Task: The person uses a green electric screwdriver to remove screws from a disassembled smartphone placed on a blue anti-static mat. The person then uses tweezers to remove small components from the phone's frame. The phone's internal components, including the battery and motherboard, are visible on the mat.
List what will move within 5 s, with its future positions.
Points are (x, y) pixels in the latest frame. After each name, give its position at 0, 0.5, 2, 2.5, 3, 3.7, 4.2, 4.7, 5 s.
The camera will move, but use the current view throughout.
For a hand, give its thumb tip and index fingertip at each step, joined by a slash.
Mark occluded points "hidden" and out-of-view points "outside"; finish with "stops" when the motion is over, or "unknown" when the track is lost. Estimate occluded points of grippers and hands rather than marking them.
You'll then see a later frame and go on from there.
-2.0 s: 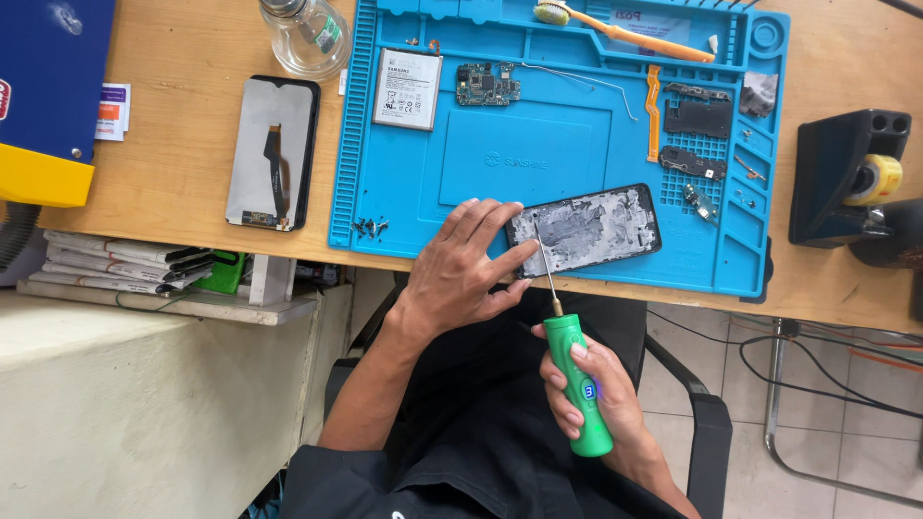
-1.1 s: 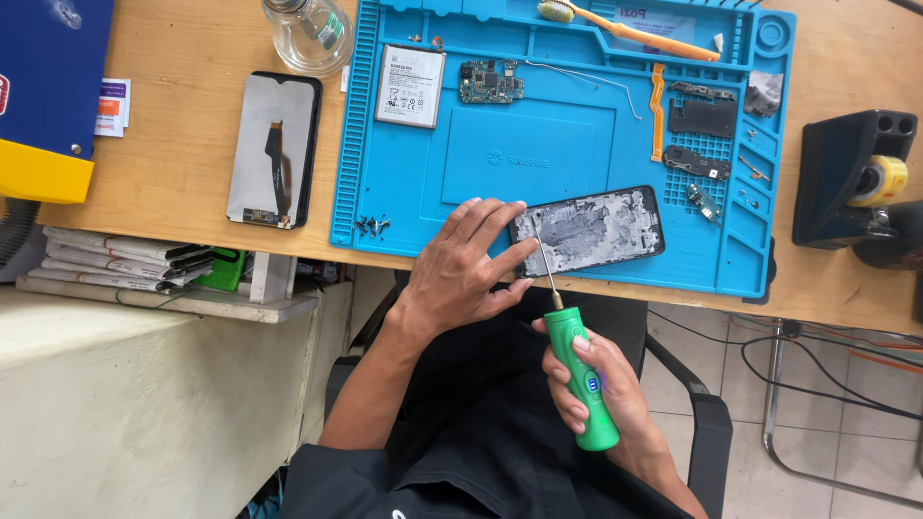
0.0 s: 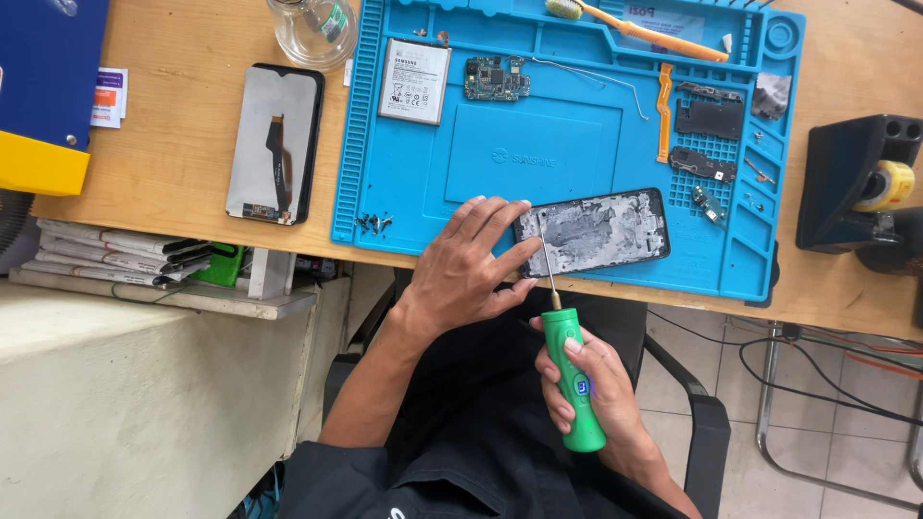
green electric screwdriver: (573, 376) (586, 370) (576, 375) (571, 371) (570, 374) (584, 371) stops
right hand: (565, 339)/(531, 325) (575, 334)/(537, 321) (564, 340)/(533, 324) (562, 338)/(532, 320) (561, 337)/(531, 321) (573, 336)/(540, 320) (583, 331)/(549, 316) (577, 336)/(545, 319) (579, 341)/(547, 325)

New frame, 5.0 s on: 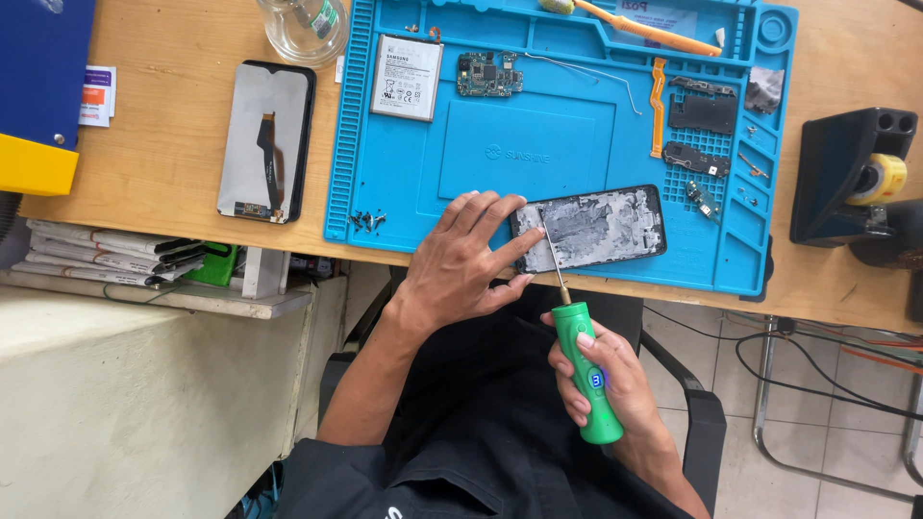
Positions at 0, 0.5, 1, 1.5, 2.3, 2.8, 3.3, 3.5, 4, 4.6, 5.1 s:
green electric screwdriver: (586, 369) (603, 383) (595, 393) (597, 394) (605, 395) (629, 383) (620, 335) (623, 340) (599, 377) (608, 378) (605, 366)
left hand: (529, 273)/(539, 230) (528, 271)/(534, 237) (530, 271)/(536, 241) (532, 271)/(540, 242) (534, 272)/(535, 228) (548, 235)/(536, 226) (510, 219)/(503, 218) (411, 217)/(411, 209) (366, 211)/(376, 201) (451, 245)/(429, 203) (557, 278)/(540, 211)
right hand: (574, 336)/(542, 320) (592, 352)/(559, 334) (581, 361)/(546, 346) (583, 359)/(546, 347) (597, 369)/(557, 350) (630, 354)/(590, 328) (614, 317)/(612, 256) (620, 319)/(609, 260) (584, 359)/(568, 306) (601, 354)/(567, 310) (599, 332)/(551, 311)

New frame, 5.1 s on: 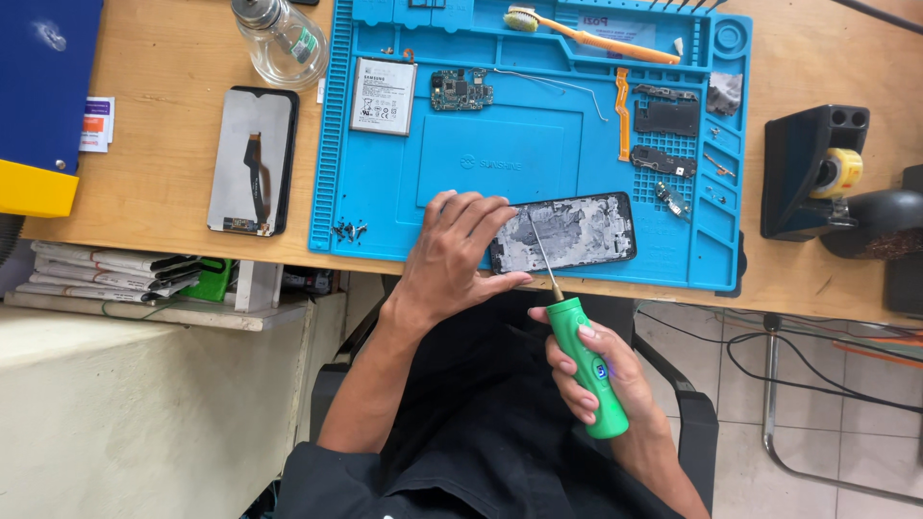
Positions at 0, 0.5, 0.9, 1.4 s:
left hand: (533, 278)/(513, 214) (534, 273)/(517, 235) (533, 273)/(525, 234) (533, 272)/(528, 232)

